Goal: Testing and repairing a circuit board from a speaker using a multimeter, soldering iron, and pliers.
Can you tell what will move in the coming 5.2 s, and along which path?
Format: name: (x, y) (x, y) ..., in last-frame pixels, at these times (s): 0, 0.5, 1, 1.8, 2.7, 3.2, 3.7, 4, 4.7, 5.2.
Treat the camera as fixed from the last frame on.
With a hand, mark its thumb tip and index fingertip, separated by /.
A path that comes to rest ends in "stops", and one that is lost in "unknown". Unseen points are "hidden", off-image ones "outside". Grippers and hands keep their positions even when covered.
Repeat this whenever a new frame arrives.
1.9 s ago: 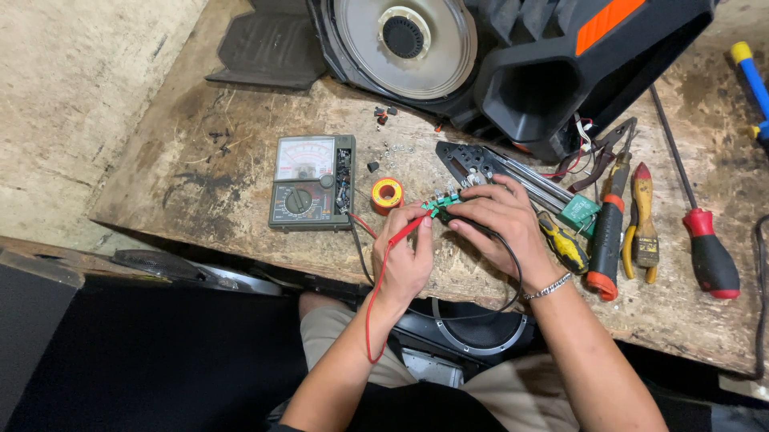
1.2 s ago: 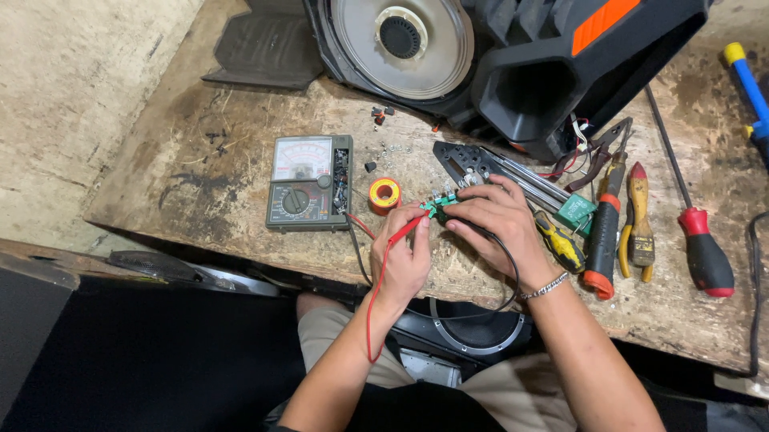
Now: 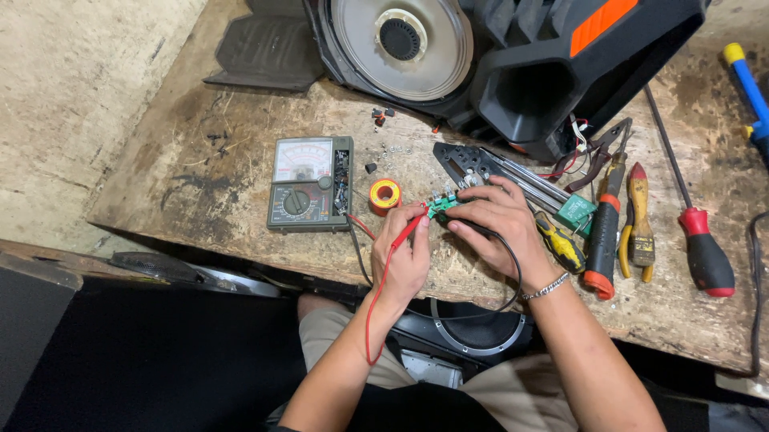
green circuit board: (446, 203) (445, 203) (444, 203) (445, 204) (445, 203) (445, 204) (449, 202) (449, 202) (468, 206) (463, 206)
red multimeter probe: (407, 229) (403, 229) (405, 230) (407, 230) (403, 229) (405, 230) (406, 231) (405, 233) (484, 342) hidden
black multimeter probe: (473, 226) (474, 224) (473, 224) (474, 226) (474, 225) (475, 224) (481, 224) (481, 225) (480, 289) (480, 289)
left hand: (423, 219)/(422, 213) (422, 220)/(421, 216) (423, 220)/(422, 215) (425, 218)/(424, 214) (422, 219)/(421, 214) (422, 219)/(422, 214) (424, 219)/(424, 215) (424, 219)/(424, 215) (456, 309)/(479, 286) (441, 230)/(428, 195)
right hand: (450, 223)/(446, 216) (450, 221)/(447, 214) (450, 221)/(447, 214) (452, 223)/(448, 217) (453, 222)/(448, 215) (452, 221)/(448, 215) (455, 221)/(451, 213) (455, 219)/(451, 213) (524, 266)/(502, 227) (654, 217)/(674, 205)

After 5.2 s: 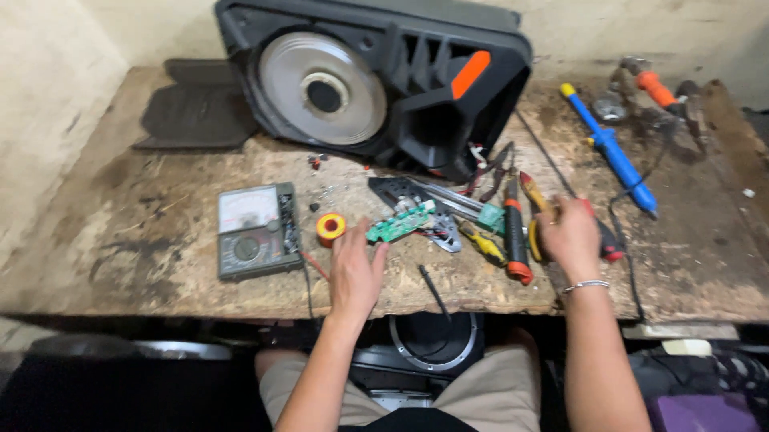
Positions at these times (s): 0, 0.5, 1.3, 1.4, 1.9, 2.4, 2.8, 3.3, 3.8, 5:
green circuit board: (400, 223) (395, 227) (398, 228) (397, 227) (400, 227) (399, 232) (404, 230) (419, 234) (411, 241) (413, 238)
wooden brush with red tip: (540, 204) (437, 232) (432, 230) (442, 220) (426, 228) (495, 192) (518, 194) (532, 189) (534, 192) (523, 196)
left hand: (386, 247)/(369, 219) (371, 254)/(371, 239) (370, 257)/(372, 244) (370, 256)/(373, 244) (369, 255)/(373, 245) (374, 258)/(374, 241) (389, 251)/(384, 236) (390, 253)/(397, 239) (397, 270)/(391, 227) (406, 245)/(396, 224)
right hand: (545, 211)/(556, 200) (408, 239)/(418, 230) (410, 230)/(416, 225) (413, 224)/(419, 222) (407, 226)/(415, 224) (471, 190)/(476, 184) (531, 197)/(565, 176) (543, 204)/(556, 193) (534, 206)/(546, 190) (499, 354)/(517, 372)

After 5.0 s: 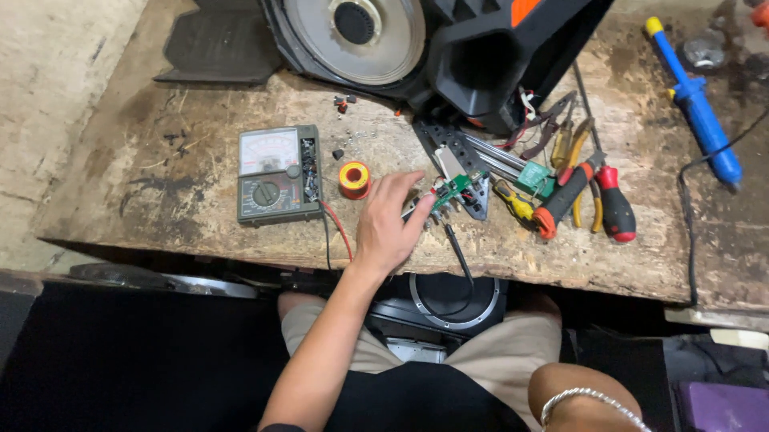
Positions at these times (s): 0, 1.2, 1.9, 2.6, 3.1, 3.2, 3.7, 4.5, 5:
black and orange utility knife: (567, 196) (567, 196) (574, 194) (528, 202) (520, 206) (514, 208) (517, 216) (514, 222) (507, 223)
left hand: (435, 199)/(426, 175) (457, 190)/(450, 180) (443, 206)/(441, 176) (427, 204)/(442, 182) (427, 205)/(437, 186) (428, 204)/(435, 186) (424, 204)/(438, 183) stops
right hand: (531, 331)/(548, 353) (461, 212)/(474, 189) (571, 194)/(617, 153) (491, 207)/(482, 195) (477, 206)/(462, 195) (475, 206)/(462, 194) (479, 215)/(461, 201) (469, 218)/(461, 200) (468, 218)/(461, 201)

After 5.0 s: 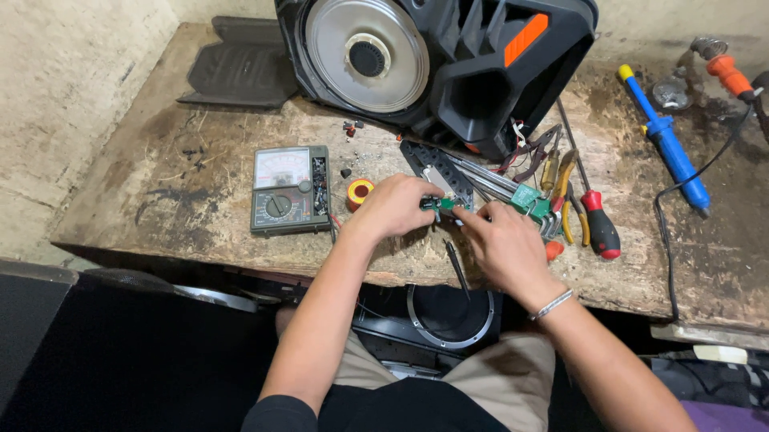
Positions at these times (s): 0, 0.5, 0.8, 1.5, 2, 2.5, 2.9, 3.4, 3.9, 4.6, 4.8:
black and orange utility knife: (502, 227) (504, 222) (500, 223) (500, 219) (507, 218) (507, 213) (502, 220) (506, 216) (505, 209) stops
right hand: (466, 229)/(460, 213) (469, 225)/(460, 212) (464, 227)/(458, 212) (463, 222)/(454, 210) (466, 219)/(458, 208) (467, 213)/(455, 207) (463, 214)/(456, 207) (470, 210)/(460, 208) (461, 210)/(458, 209) stops

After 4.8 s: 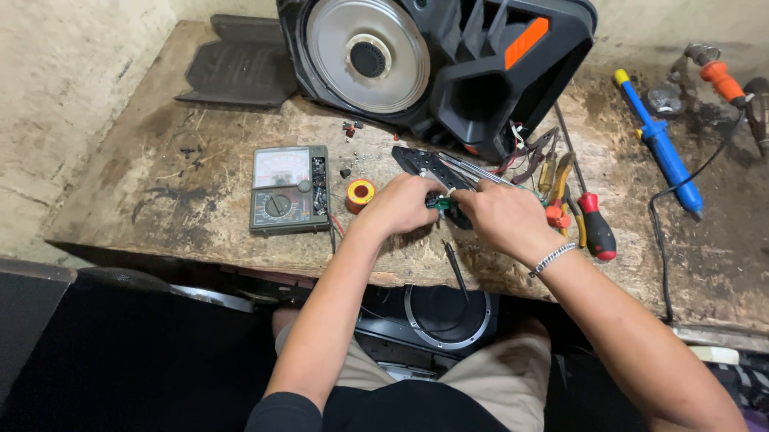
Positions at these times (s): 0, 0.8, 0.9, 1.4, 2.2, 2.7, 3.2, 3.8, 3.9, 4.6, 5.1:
black and orange utility knife: (506, 210) (507, 205) (508, 206) (505, 210) (503, 213) (497, 223) (494, 225) (515, 222) (512, 224) (494, 218) (490, 225)
right hand: (462, 205)/(461, 205) (464, 206)/(462, 208) (463, 207)/(463, 210) (462, 209)/(461, 210) (465, 207)/(459, 206) (463, 213)/(455, 202) (461, 215)/(456, 202) (476, 209)/(469, 194) (475, 215)/(469, 201) (457, 207)/(453, 205) (460, 210)/(452, 199)

